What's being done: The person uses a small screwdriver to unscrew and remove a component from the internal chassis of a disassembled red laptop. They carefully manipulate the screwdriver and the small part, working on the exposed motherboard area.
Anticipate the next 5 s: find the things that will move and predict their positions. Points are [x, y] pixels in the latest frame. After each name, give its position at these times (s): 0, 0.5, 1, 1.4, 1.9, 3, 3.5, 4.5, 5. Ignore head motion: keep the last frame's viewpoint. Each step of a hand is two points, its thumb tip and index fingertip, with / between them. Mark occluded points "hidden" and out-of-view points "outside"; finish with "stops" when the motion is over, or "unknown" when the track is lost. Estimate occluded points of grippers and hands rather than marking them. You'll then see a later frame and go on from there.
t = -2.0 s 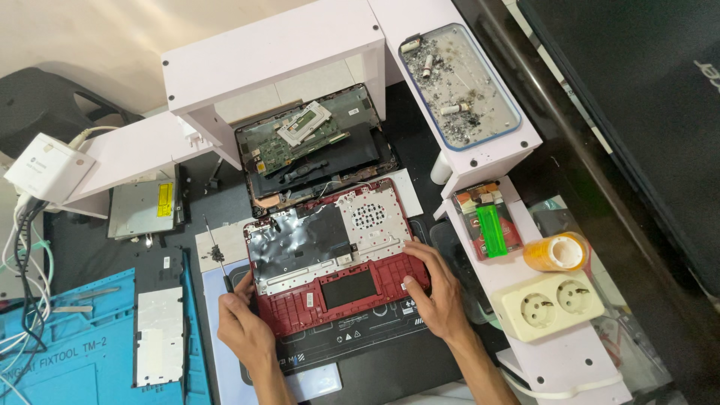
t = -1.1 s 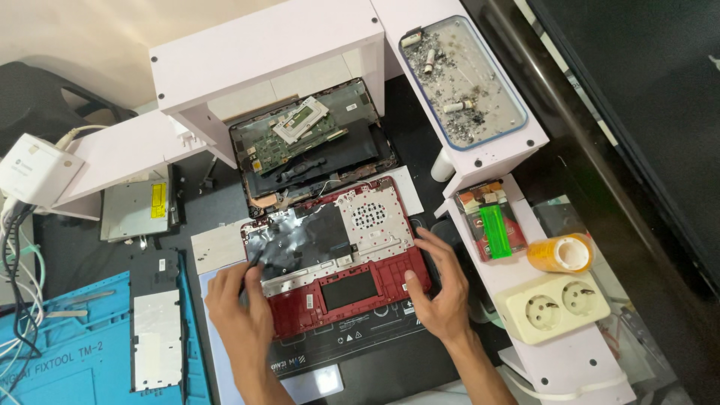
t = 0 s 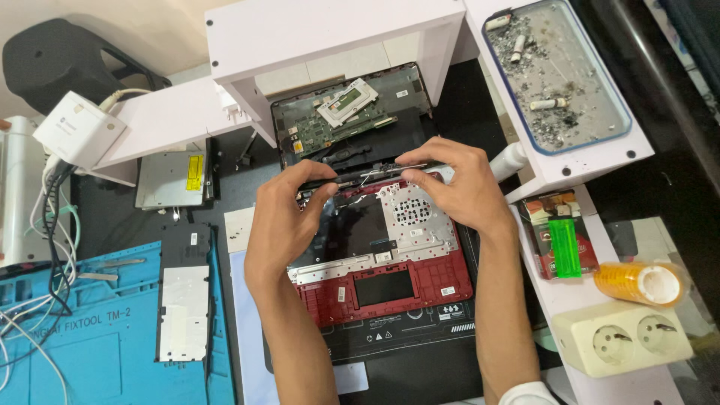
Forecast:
small black-handled screwdriver: [358, 177] [354, 180] [358, 177] [362, 176] [366, 175] [366, 173] [337, 171] [325, 173] [334, 176]
cluster of tiny black screws: [388, 170] [389, 172] [387, 169] [390, 168] [392, 168] [391, 166] [359, 171] stops
left hand: [333, 186]/[326, 175] [337, 189]/[333, 179] [339, 186]/[333, 176] [339, 185]/[334, 173] [343, 185]/[338, 170] [347, 182]/[339, 168] [305, 174]/[302, 164] [294, 176]/[293, 166] [309, 182]/[304, 167]
right hand: [406, 176]/[405, 159] [402, 177]/[403, 161] [402, 179]/[403, 161] [403, 181]/[405, 162] [404, 180]/[408, 163] [406, 167]/[408, 160] [420, 143]/[421, 147] [409, 161]/[414, 156] [409, 165]/[413, 157]

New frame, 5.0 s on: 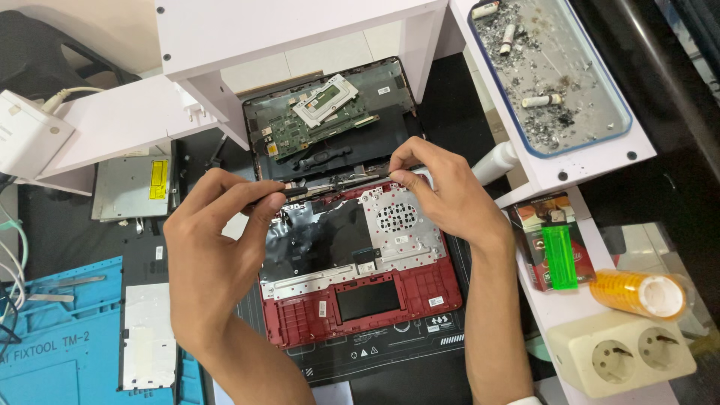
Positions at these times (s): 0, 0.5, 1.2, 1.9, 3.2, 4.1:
small black-handled screwdriver: [311, 189] [306, 182] [355, 163] [380, 157] [409, 152] hidden
left hand: [281, 197]/[274, 181] [280, 188]/[273, 181] [385, 161]/[371, 158] [403, 154]/[393, 152] [410, 150]/[413, 123] [423, 160]/[438, 114]
right hand: [395, 174]/[399, 165] [420, 156]/[417, 135] [440, 173]/[426, 155] [439, 170]/[424, 158] [432, 169]/[424, 158] [432, 168]/[424, 158]

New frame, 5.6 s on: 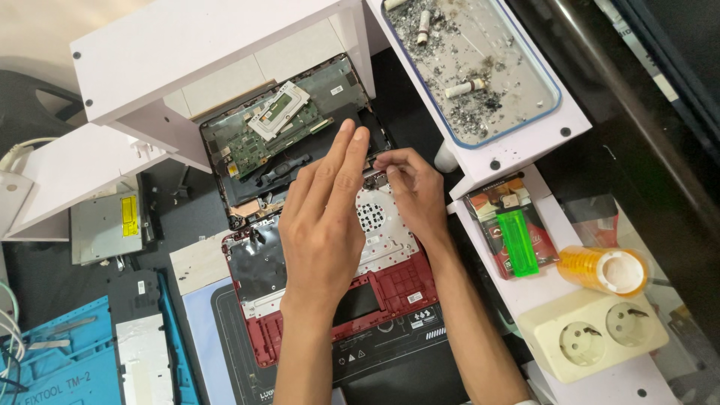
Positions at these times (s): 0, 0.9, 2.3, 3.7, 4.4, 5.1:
small black-handled screwdriver: hidden hidden [295, 190] [269, 202] [278, 206] [286, 212]
cluster of tiny black screws: hidden hidden [325, 181] [320, 184] [323, 190] [330, 197]
left hand: [352, 179]/[358, 126] [349, 197]/[357, 171] [272, 187]/[267, 184] [236, 197]/[240, 224] [251, 223]/[233, 216] [254, 227]/[233, 221]
right hand: [390, 167]/[379, 159] [394, 166]/[383, 157] [377, 184]/[372, 171] [345, 178]/[333, 164] [349, 190]/[344, 171] [349, 196]/[349, 178]

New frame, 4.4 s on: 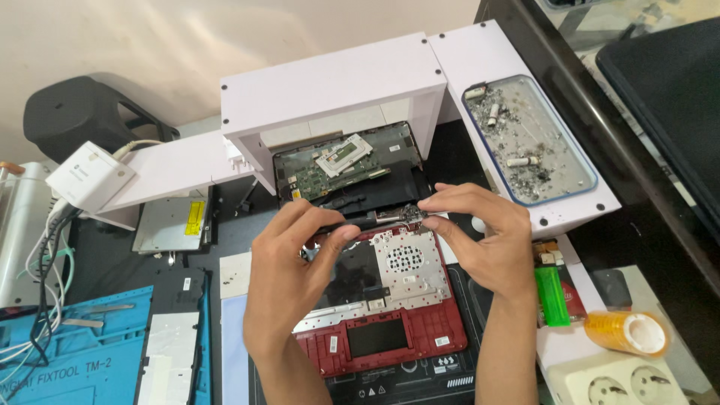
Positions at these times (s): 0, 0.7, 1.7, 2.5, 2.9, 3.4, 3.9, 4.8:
right hand: [426, 220]/[429, 203] [427, 224]/[436, 208] [420, 225]/[432, 211] [424, 221]/[431, 213] [420, 223]/[427, 209] [422, 227]/[433, 200] [420, 229]/[428, 203] [414, 231]/[424, 203]

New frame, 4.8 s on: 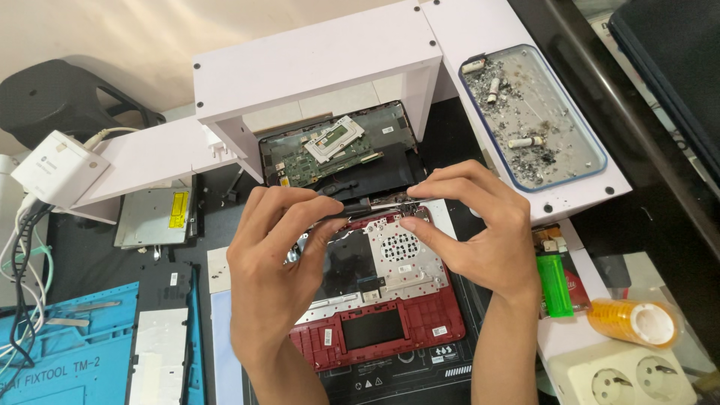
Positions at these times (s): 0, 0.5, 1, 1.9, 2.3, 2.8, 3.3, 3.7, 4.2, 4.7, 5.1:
small black-handled screwdriver: [371, 208] [376, 210] [372, 207] [294, 221] [295, 216] [301, 216] [367, 213] [387, 212] [390, 210] [383, 210] hidden
cluster of tiny black screws: [409, 208] hidden hidden [334, 209] [336, 206] [337, 202] hidden hidden hidden hidden hidden
left hand: [341, 221]/[332, 205] [349, 224]/[340, 206] [348, 218]/[338, 204] [265, 231]/[246, 223] [266, 228]/[249, 217] [276, 226]/[263, 218] [367, 218]/[354, 213] [390, 220]/[376, 218] [393, 219]/[379, 217] [399, 216]/[371, 216] [388, 224]/[394, 206]
right hand: [407, 221]/[418, 190] [410, 215]/[411, 200] [402, 206]/[403, 195] [409, 181]/[412, 181] [403, 187]/[406, 183] [420, 174]/[414, 155] [431, 204]/[426, 190] [426, 214]/[423, 195] stops

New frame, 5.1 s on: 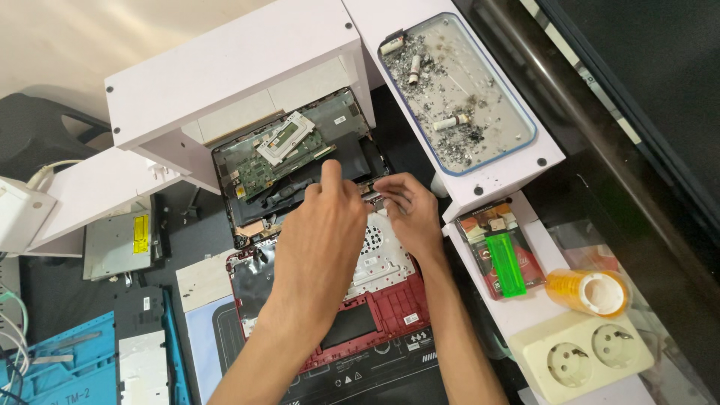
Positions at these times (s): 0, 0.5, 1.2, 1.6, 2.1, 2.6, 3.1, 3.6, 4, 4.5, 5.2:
small black-handled screwdriver: hidden hidden hidden [369, 157] [328, 186] [292, 211] [297, 222] [300, 226] stops
cluster of tiny black screws: hidden hidden hidden hidden hidden [318, 204] [332, 212] [336, 217] [338, 219] [336, 221] [334, 224]
left hand: [328, 227]/[332, 206] [340, 211]/[345, 189] [338, 203]/[336, 192] [351, 215]/[356, 197] [335, 188]/[312, 189] [282, 202]/[270, 211] [284, 214]/[273, 225] [288, 213]/[274, 238] [288, 212]/[278, 241] [291, 232]/[282, 234] [286, 228]/[280, 243]
right hand: [386, 203]/[379, 185] [386, 204]/[380, 184] [386, 203]/[379, 184] [381, 200]/[379, 183] [382, 205]/[373, 185] [368, 206]/[364, 195] [353, 209]/[349, 191] [351, 218]/[336, 202] [348, 222]/[343, 209] [346, 226]/[342, 211] [348, 224]/[346, 218]

